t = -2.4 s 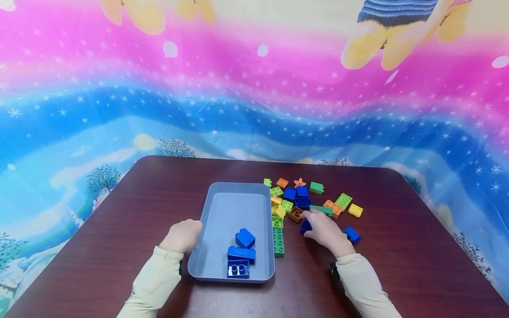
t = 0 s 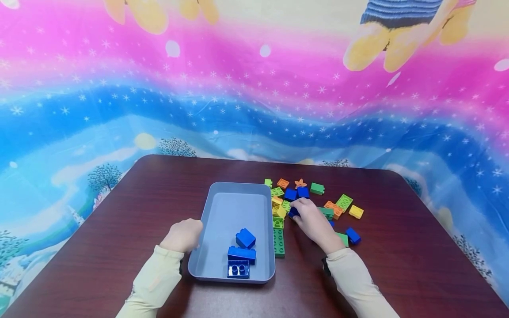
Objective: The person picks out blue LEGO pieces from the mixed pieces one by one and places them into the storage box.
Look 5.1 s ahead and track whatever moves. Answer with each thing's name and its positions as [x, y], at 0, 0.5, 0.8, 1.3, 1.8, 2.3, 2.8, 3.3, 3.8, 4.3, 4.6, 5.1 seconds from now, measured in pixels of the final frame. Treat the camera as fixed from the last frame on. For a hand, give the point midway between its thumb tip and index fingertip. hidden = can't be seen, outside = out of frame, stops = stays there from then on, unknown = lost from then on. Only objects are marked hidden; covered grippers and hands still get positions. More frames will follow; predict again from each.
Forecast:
small dark blue square brick: [293, 212] [287, 209] [281, 208] [272, 207] [266, 209] [261, 213] [256, 216] [253, 220] [251, 224] stops
right hand: [293, 212] [288, 210] [282, 210] [272, 209] [266, 211] [262, 215] [257, 218] [253, 221] [252, 224] [251, 226] stops

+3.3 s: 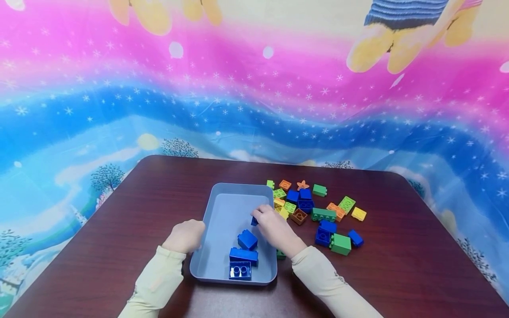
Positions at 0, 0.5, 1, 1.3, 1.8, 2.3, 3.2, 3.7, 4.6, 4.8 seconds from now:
right hand: [255, 222] [254, 226] [253, 228] [252, 228] [254, 230] [263, 223] [291, 223] [306, 229] [319, 234] [318, 238]

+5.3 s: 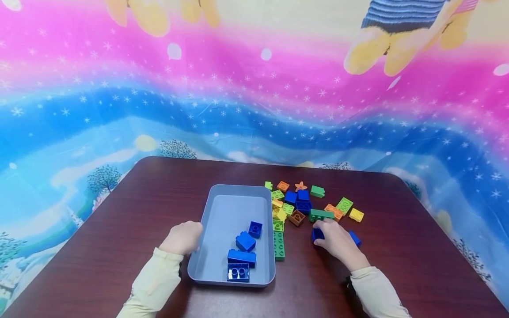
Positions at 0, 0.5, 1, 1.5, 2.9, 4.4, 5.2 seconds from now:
tall dark blue square brick: [317, 235] [310, 225] [303, 220] [291, 214] [263, 209] [248, 215] [252, 220]
right hand: [316, 236] [309, 225] [302, 219] [291, 214] [262, 209] [251, 216] [257, 219]

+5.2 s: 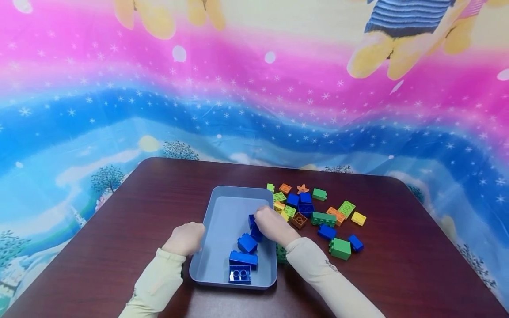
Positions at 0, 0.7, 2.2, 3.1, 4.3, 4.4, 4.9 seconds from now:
small blue square brick: [355, 242] [355, 242] [355, 240] [354, 229] [336, 223] [336, 222] [330, 221]
right hand: [259, 220] [291, 216] [355, 243] [351, 231] [334, 221] [332, 221] [327, 221]

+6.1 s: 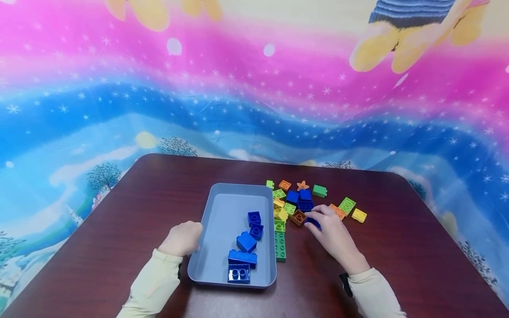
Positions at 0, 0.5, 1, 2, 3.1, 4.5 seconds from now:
small blue square brick: [313, 223] [301, 226] [292, 233] [271, 251] [261, 271] [263, 275]
right hand: [308, 222] [297, 226] [288, 233] [269, 251] [258, 278] [304, 233]

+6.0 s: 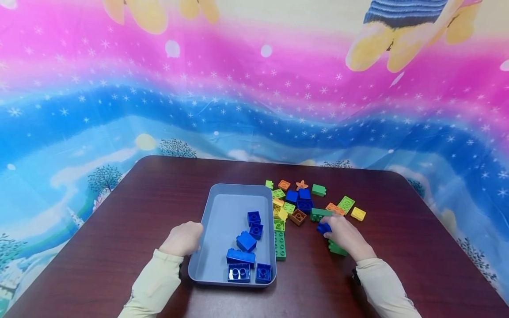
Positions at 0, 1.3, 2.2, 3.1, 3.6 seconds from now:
tall bright blue brick: [324, 228] [319, 228] [308, 224] [295, 226] [289, 229]
right hand: [325, 232] [322, 230] [311, 225] [297, 229] [291, 231]

